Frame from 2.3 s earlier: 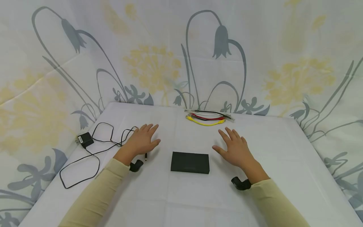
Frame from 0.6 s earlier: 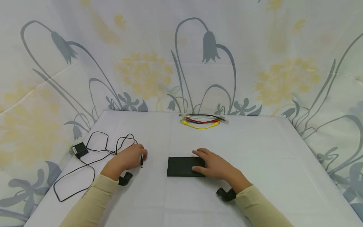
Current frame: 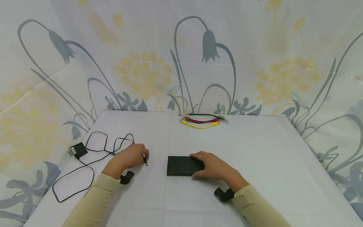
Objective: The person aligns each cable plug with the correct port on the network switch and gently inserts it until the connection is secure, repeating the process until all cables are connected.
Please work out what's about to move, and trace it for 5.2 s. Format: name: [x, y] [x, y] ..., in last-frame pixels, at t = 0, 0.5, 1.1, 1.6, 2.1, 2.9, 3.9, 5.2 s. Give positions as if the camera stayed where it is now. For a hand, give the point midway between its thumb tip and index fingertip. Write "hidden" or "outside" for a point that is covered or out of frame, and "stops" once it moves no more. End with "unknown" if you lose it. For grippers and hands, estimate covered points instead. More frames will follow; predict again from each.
black network switch: [185, 166] [186, 161] [188, 159] [189, 160] [190, 158] [190, 158] hidden [191, 158]
left hand: [147, 160] [154, 157] [161, 155] [164, 156] [165, 157] [168, 158] stops
right hand: [192, 165] [192, 161] [193, 158] [195, 158] stops

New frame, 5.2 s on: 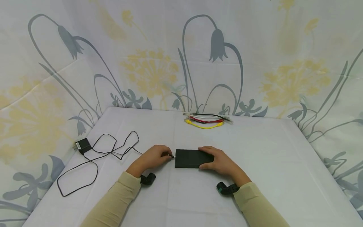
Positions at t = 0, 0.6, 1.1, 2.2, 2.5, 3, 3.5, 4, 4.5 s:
black network switch: [195, 158] [194, 158] [194, 158] [194, 158] [194, 158] [192, 157] [190, 155] [188, 154] [186, 157]
left hand: [173, 157] [174, 157] [175, 157] [176, 157] [176, 156] [176, 155] [176, 150] [178, 150] [175, 148]

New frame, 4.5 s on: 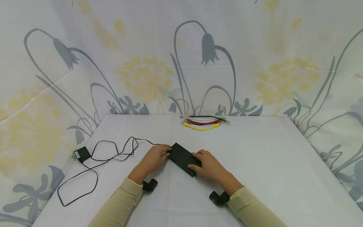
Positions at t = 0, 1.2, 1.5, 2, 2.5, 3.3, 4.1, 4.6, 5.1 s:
black network switch: [184, 159] [177, 160] [175, 160] [171, 157] [168, 154] [164, 153] stops
left hand: [173, 151] [178, 157] [177, 158] [176, 158] [174, 156] [171, 154] unknown
right hand: [192, 159] [183, 161] [180, 159] [174, 155] [171, 152] [170, 152] [173, 149] [179, 142] [185, 134]

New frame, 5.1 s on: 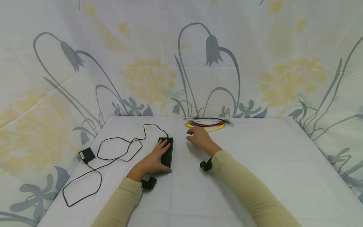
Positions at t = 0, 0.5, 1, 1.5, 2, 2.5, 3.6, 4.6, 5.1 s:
yellow ethernet cable: [209, 132] [209, 132] [212, 130] [213, 132] [212, 134] [211, 133] [186, 132] [186, 141] [188, 148]
right hand: [189, 136] [192, 129] [195, 129] [194, 134] [194, 135] [193, 131] [188, 132] [189, 140] [189, 147]

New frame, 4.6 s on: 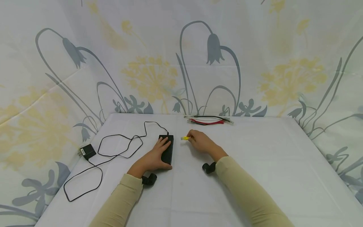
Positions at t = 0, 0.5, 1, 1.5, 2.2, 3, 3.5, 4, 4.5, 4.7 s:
yellow ethernet cable: [187, 138] [189, 144] [204, 152] [205, 155] [203, 158] stops
right hand: [189, 138] [189, 145] [188, 151] [186, 155] [182, 159] [181, 161] stops

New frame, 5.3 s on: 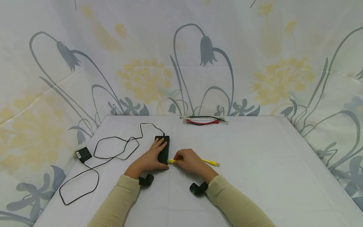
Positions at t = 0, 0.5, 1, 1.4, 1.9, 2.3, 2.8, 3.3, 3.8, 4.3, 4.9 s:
yellow ethernet cable: [196, 160] [196, 160] [195, 159] [195, 160] [195, 160] [195, 161] [174, 161] [174, 161] [197, 164] [194, 162] [192, 162]

